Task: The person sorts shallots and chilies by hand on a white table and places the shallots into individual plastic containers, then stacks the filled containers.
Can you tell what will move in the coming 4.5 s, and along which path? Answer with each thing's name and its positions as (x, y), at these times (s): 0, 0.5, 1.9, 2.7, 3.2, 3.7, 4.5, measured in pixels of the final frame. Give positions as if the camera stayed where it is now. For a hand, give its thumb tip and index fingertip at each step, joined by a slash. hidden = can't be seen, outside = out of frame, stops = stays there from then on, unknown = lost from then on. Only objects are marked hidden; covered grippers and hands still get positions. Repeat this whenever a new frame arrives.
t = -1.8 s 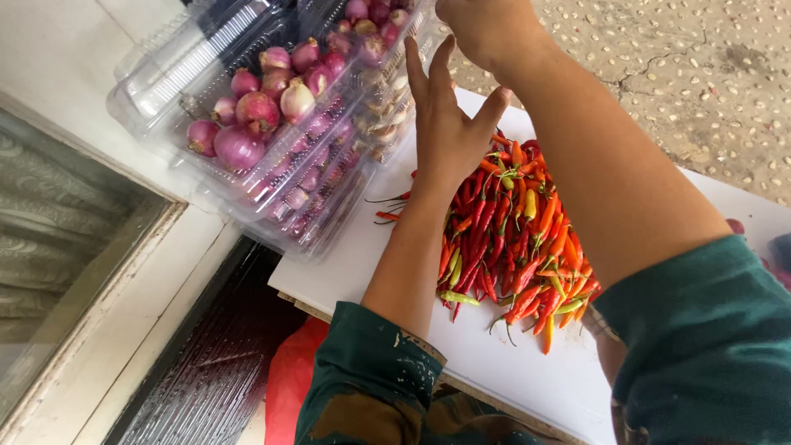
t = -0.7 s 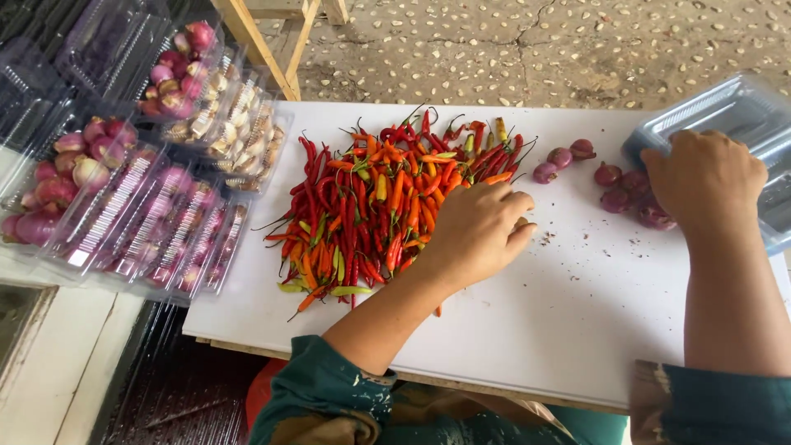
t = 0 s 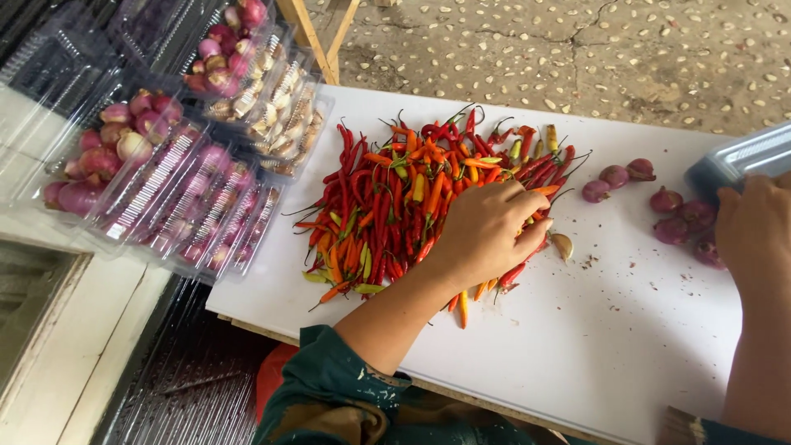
clear plastic clamshell container: (760, 167) (765, 156) outside (553, 294) (588, 327) (609, 345) (565, 370)
left hand: (548, 219)/(539, 212) (548, 218)/(541, 211) (548, 218)/(545, 209) (446, 153)/(513, 127) (536, 243)/(583, 207) (579, 272)/(604, 240) (550, 304)/(580, 283)
right hand: (722, 187)/(741, 199) (750, 186)/(750, 182) (787, 155)/outside (670, 273)/(701, 292) (693, 275)/(704, 305) (605, 290)/(596, 278) (623, 189)/(615, 175)

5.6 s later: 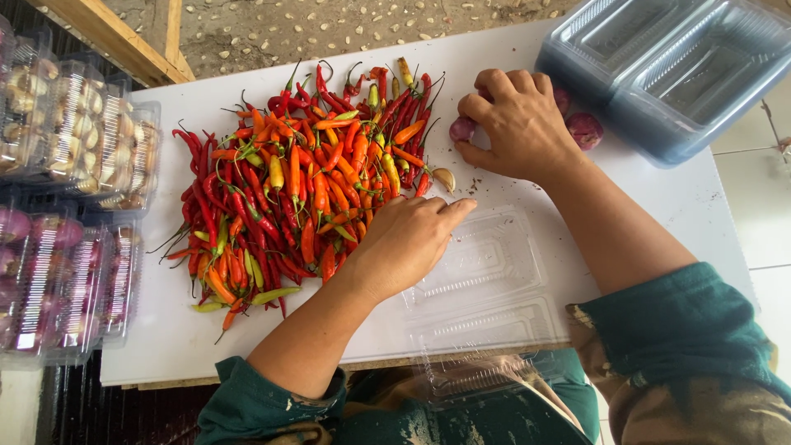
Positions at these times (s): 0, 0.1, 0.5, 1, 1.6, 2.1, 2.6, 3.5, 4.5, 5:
large purple shallot: (583, 130) (583, 130) (583, 130) (583, 130) (583, 130) (583, 130) (583, 130) (583, 130) (583, 130) (561, 131)
plump round purple shallot: (560, 99) (560, 99) (560, 99) (560, 99) hidden hidden hidden hidden (482, 142) (488, 135)
pointed purple shallot: (484, 94) (483, 97) (491, 123) (502, 157) (502, 157) (502, 157) (502, 157) (502, 157) (483, 166) (484, 168)
small light purple shallot: (462, 130) (461, 138) (454, 173) (443, 179) stops
small reddish shallot: (522, 98) (522, 98) (522, 98) (522, 98) (519, 101) (516, 110) (509, 115) (457, 140) stops
small dark purple shallot: (536, 125) (536, 125) (536, 125) (536, 125) (528, 128) (524, 132) (521, 136) (435, 151) stops
left hand: (441, 229)/(471, 203) (439, 227)/(469, 204) (443, 232)/(464, 209) (444, 227)/(460, 206) (448, 233)/(456, 214) (449, 235)/(456, 211) (447, 234)/(455, 212) (448, 233)/(457, 207) stops
right hand: (457, 142)/(467, 111) (458, 151)/(466, 120) (458, 182)/(466, 158) (559, 80)/(546, 73) (535, 138)/(518, 93) (542, 144)/(527, 114) (543, 137)/(513, 104) (498, 139)/(483, 126) (473, 176)/(472, 132) (582, 129)/(567, 123)

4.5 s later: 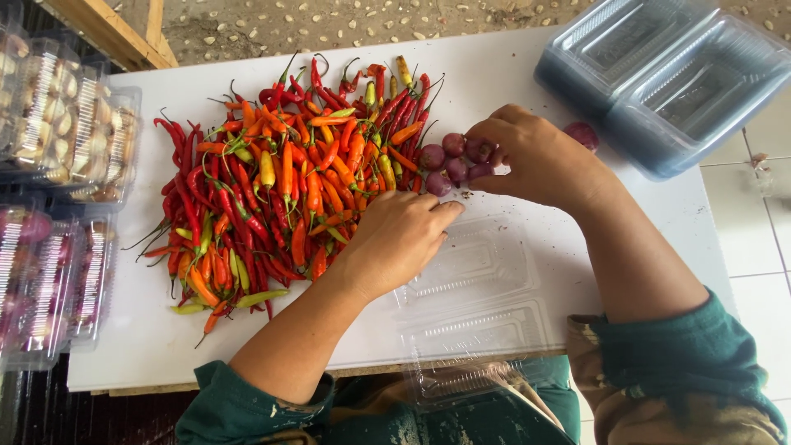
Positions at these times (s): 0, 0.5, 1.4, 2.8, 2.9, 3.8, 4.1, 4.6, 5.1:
large purple shallot: (581, 136) (561, 138) (522, 142) (471, 161) (464, 169) (431, 162) (433, 156) (432, 163) (452, 161)
left hand: (439, 235)/(454, 212) (441, 237)/(452, 211) (437, 231)/(458, 211) (450, 190)/(431, 135) (459, 203)/(439, 138) (445, 188)/(420, 158) (442, 183)/(421, 158) (447, 187)/(432, 147) (443, 186)/(440, 167)
right hand: (470, 182)/(470, 137) (578, 139)/(563, 132) (523, 136)/(515, 115) (478, 120)/(447, 142) (477, 127)/(442, 141) (458, 178)/(439, 136) (462, 168)/(450, 134) (469, 154)/(454, 143) (483, 166)/(453, 131)

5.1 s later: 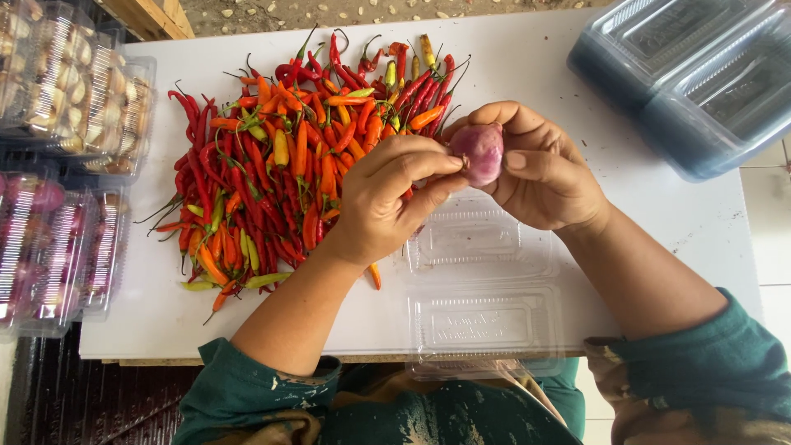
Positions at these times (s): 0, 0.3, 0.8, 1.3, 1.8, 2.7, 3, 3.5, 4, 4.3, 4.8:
large purple shallot: (477, 153) (478, 154) (469, 161) (462, 147) (472, 139) (464, 174) (468, 155) (448, 153) (456, 174) (440, 230) (435, 241)
left hand: (464, 179)/(462, 158) (447, 167)/(454, 150) (469, 178)/(475, 152) (442, 156)/(443, 154) (443, 155)/(441, 144) (418, 151)/(416, 144) (429, 150)/(443, 130) (465, 179)/(457, 124) (467, 185)/(459, 150) (439, 155)/(436, 168) (434, 171)/(448, 167)
right hand: (508, 160)/(478, 120) (511, 142)/(468, 117) (499, 144)/(461, 130) (479, 153)/(466, 123) (470, 162)/(473, 112) (443, 196)/(459, 157) (465, 171)/(479, 130) (452, 169)/(466, 119) (440, 194)/(447, 148) (429, 247)/(424, 213) (435, 250)/(433, 230)

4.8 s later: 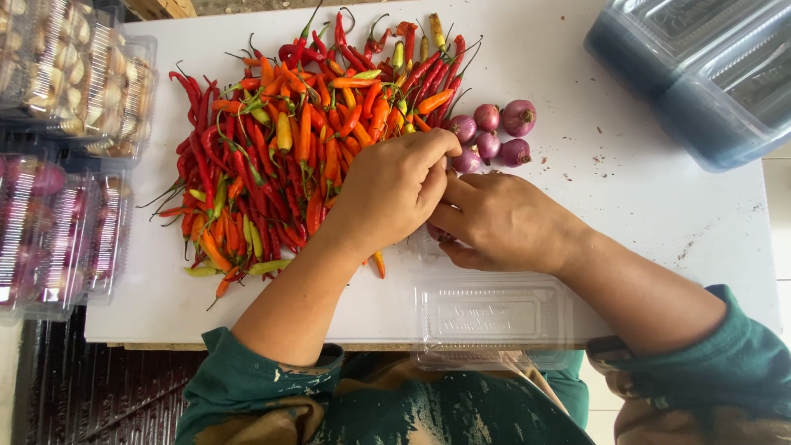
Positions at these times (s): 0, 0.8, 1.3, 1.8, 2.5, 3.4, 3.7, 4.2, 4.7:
large purple shallot: (441, 230) (444, 216) (446, 218) (450, 213) (449, 215) hidden hidden hidden (453, 216)
plump round purple shallot: (519, 117) (519, 117) (519, 117) (519, 117) (530, 96) (451, 255) (441, 248) (437, 246) (445, 243)
left hand: (443, 157)/(457, 153) (420, 198)/(453, 153) (429, 219)/(473, 147) (433, 213)/(470, 166) (415, 216)/(439, 230) (422, 216)/(442, 220) (428, 216)/(446, 220) (433, 224)/(457, 212) (445, 214)/(454, 215)
right hand: (441, 239)/(440, 218) (441, 228)/(442, 206) (460, 242)/(454, 208) (525, 93)/(529, 92) (541, 89)/(531, 65) (464, 271)/(437, 264) (455, 260)/(442, 255) (465, 254)/(431, 246) (467, 213)/(453, 218)

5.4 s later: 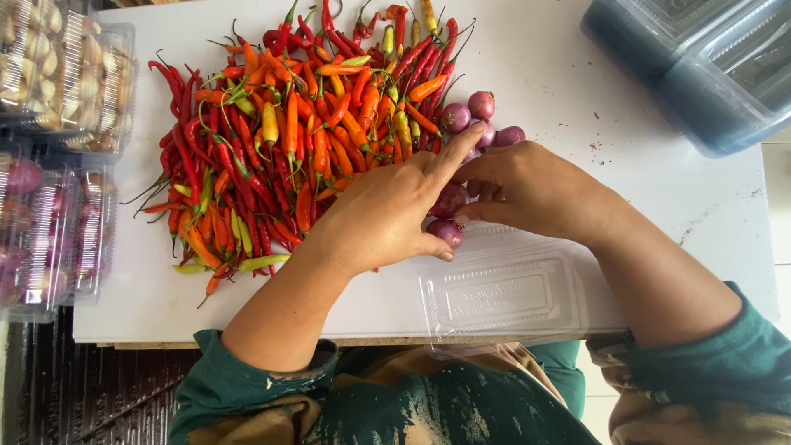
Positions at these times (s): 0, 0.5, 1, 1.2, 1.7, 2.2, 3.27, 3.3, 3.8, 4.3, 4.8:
clear plastic clamshell container: (494, 257) (494, 257) (494, 257) (485, 268) stops
pointed purple shallot: (509, 137) (509, 137) (509, 137) (507, 138) (516, 127) (458, 147) (430, 168) (433, 167) (437, 168) (426, 158) (435, 193)
small round purple shallot: (484, 135) (484, 135) (484, 135) (484, 135) (484, 135) hidden (504, 150) (502, 152) (486, 156) (490, 192) (482, 201)
left hand: (451, 257)/(481, 128) (445, 256)/(483, 133) (445, 244)/(482, 148) (435, 237)/(494, 157) (486, 218)/(481, 137) (476, 168)/(480, 116) (482, 182)/(454, 163) (486, 190)/(458, 162) (478, 176)/(469, 149) (457, 153)/(458, 150) (449, 189)/(431, 197)
right hand: (459, 216)/(448, 201) (457, 217)/(445, 198) (525, 100)/(518, 91) (507, 130)/(509, 111) (507, 133)/(525, 103) (501, 139)/(488, 130) (510, 178)/(496, 138) (510, 180)/(495, 139) (501, 183)/(491, 148) (497, 212)/(484, 193) (491, 200)/(490, 202)

